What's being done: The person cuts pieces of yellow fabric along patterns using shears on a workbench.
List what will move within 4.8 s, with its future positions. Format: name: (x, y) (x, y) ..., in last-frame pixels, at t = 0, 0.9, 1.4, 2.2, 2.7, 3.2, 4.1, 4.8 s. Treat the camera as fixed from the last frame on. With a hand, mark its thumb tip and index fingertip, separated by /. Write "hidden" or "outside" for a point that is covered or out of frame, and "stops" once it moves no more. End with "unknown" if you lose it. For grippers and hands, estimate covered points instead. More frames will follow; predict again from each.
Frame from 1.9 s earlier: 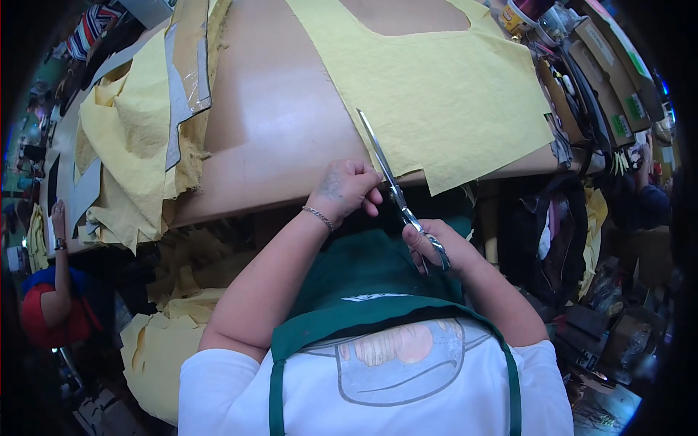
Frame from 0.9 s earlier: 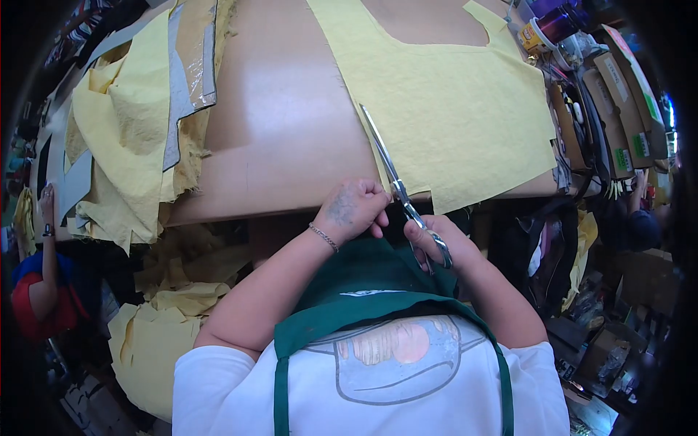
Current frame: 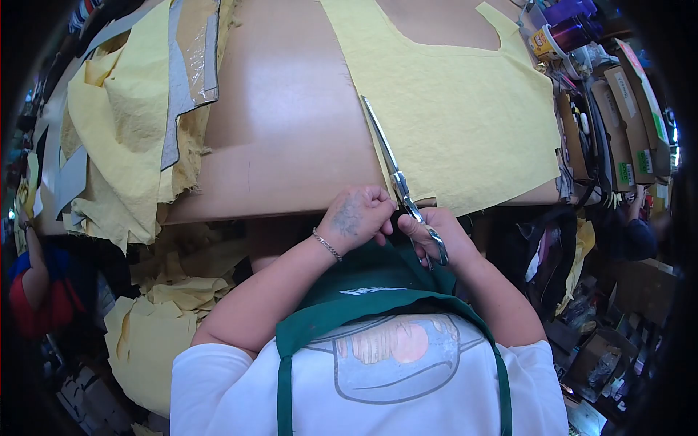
large metal shears: (398, 181) (386, 152) (386, 153) (377, 126) (371, 111) (384, 116) (551, 196) (512, 214)
U-shaped yellow fabric panel: (453, 112) (450, 108) (453, 109) (449, 107) (447, 105) (451, 102) (496, 136) (443, 111)
thin yellow fabric strip: (383, 169) (376, 156) (374, 150) (373, 150) (374, 153) (361, 171) hidden hidden
left hand: (394, 204)/(390, 216) (394, 203)/(390, 217) (392, 205)/(389, 219) (395, 203)/(391, 218) (394, 206)/(388, 220) (350, 237)/(342, 248) (406, 216)/(424, 193) (310, 148)/(308, 143)
right hand: (397, 213)/(413, 241) (389, 175)/(393, 217) (383, 180)/(395, 217) (377, 146)/(396, 196) (369, 129)/(391, 175) (390, 156)/(412, 183) (528, 217)/(534, 230) (498, 249)/(502, 248)

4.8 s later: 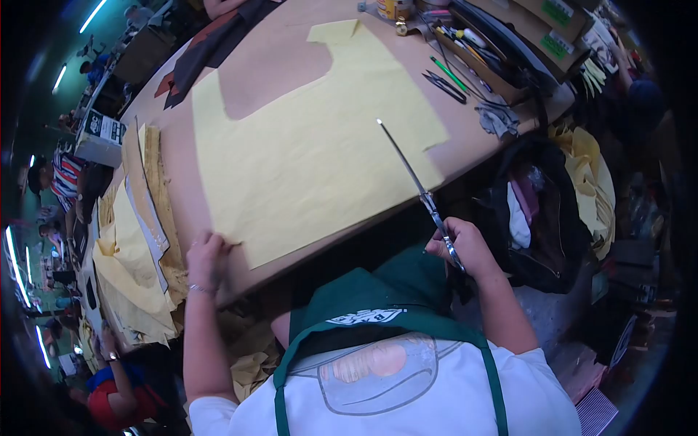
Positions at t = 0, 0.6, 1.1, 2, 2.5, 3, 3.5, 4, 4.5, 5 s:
large metal shears: (428, 202) (449, 229) (451, 236) (448, 239) (446, 249) (439, 234) (442, 240) (442, 240) (437, 227) (438, 233)
U-shaped yellow fabric panel: (311, 158) (303, 183) (291, 171) (287, 179) (300, 185) (302, 191) (303, 197) (303, 197) (304, 201) (305, 206)
left hand: (229, 249)/(223, 248) (342, 241)/(357, 209) (350, 183)/(346, 159) (342, 244)/(343, 200) (332, 247)/(348, 218) unknown
right hand: (425, 248)/(440, 241) (449, 271)/(451, 273) (453, 265)/(455, 272) (455, 275)/(455, 278) (455, 290)/(456, 294) (444, 271)/(447, 281) (443, 278)/(452, 288) (445, 277)/(451, 287) (444, 263)/(447, 275) (440, 269)/(450, 280)

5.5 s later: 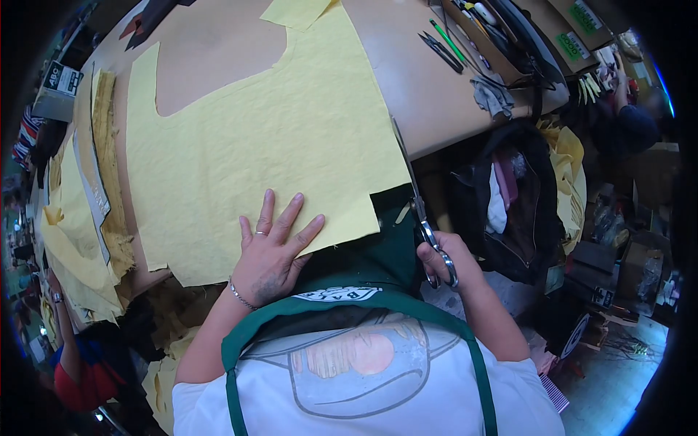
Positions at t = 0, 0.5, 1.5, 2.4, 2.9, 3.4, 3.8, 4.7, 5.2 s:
large metal shears: (420, 207) (415, 191) (417, 199) (415, 188) (414, 180) (411, 169) (412, 173) (408, 152) (402, 140)
U-shaped yellow fabric panel: (262, 163) (261, 166) (261, 171) (261, 176) (262, 180) hidden hidden hidden hidden
right hand: (417, 250)/(425, 260) (418, 231)/(421, 245) (408, 237)/(421, 253) (401, 218)/(418, 239) (405, 208)/(416, 233) (402, 197)/(413, 222) (397, 199)/(410, 225) (397, 178)/(412, 206) (397, 163)/(409, 198)

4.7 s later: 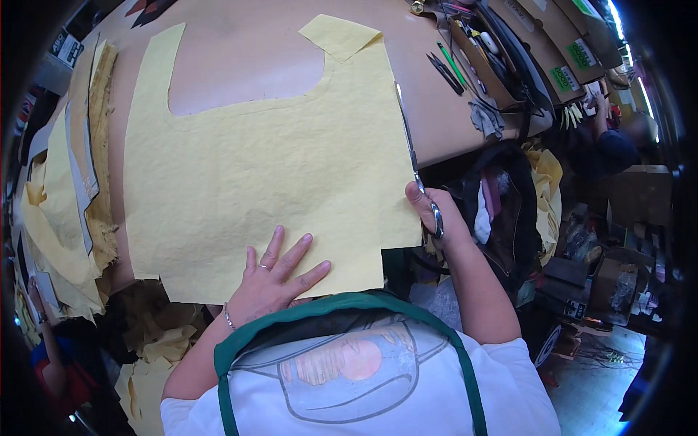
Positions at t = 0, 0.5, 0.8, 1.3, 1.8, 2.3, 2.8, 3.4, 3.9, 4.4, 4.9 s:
large metal shears: (414, 162) (412, 151) (409, 139) (408, 144) (403, 126) (405, 130) (407, 135) (408, 135) (408, 130) (410, 129) (396, 162)
U-shaped yellow fabric panel: hidden hidden (266, 193) (265, 195) (264, 197) (263, 199) (262, 200) (257, 187) (279, 163) (255, 180) (227, 202)
right hand: (405, 185)/(412, 213) (408, 171)/(411, 206) (408, 156)/(405, 190) (399, 163)/(414, 199) (403, 138)/(410, 181) (401, 146)/(415, 181) (401, 150)/(416, 186) (398, 154)/(413, 186) (399, 155)/(418, 186) (402, 153)/(416, 185) (390, 190)/(405, 214)

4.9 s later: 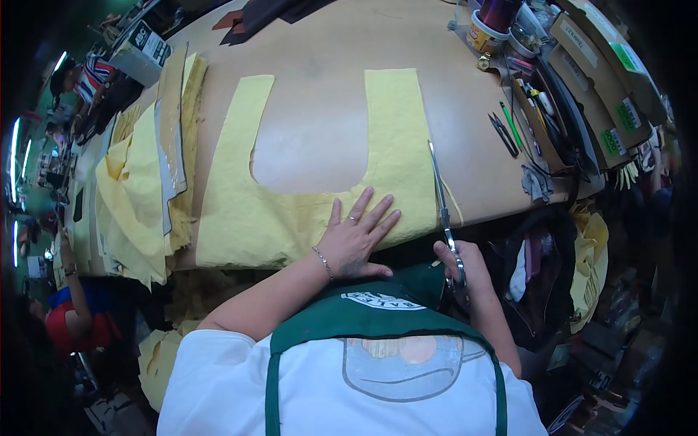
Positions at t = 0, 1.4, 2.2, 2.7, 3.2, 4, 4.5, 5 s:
large metal shears: (445, 218) (448, 223) (448, 232) (449, 235) (448, 216) (450, 217) (451, 215) (452, 203)
U-shaped yellow fabric panel: (300, 227) hidden hidden hidden (320, 252) (319, 254) (319, 255) hidden
right hand: (434, 243)/(445, 264) (441, 251)/(442, 268) (435, 259)/(442, 275) (433, 259)/(442, 278) (449, 239)/(442, 264) (438, 238)/(441, 265) (441, 233)/(443, 260) (443, 219)/(443, 250)

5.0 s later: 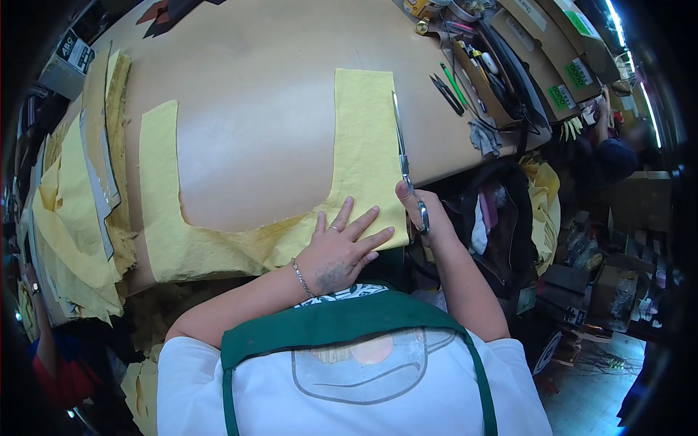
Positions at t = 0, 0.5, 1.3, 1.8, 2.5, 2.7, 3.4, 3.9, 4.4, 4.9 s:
large metal shears: (405, 166) (405, 169) (402, 154) (401, 144) (427, 104) (365, 93) (355, 93) (400, 84) (419, 114) (450, 190)
U-shaped yellow fabric panel: hidden hidden (268, 250) (266, 249) (262, 249) (266, 250) (234, 230) (241, 115) (220, 123) (208, 114)
right hand: (399, 183)/(402, 215) (393, 187)/(399, 218) (395, 169)/(393, 194) (393, 157)/(394, 186) (408, 134)/(429, 141) (378, 125)/(395, 113) (373, 118)/(386, 103) (396, 112)/(422, 106) (408, 143)/(430, 135) (425, 222)/(433, 226)

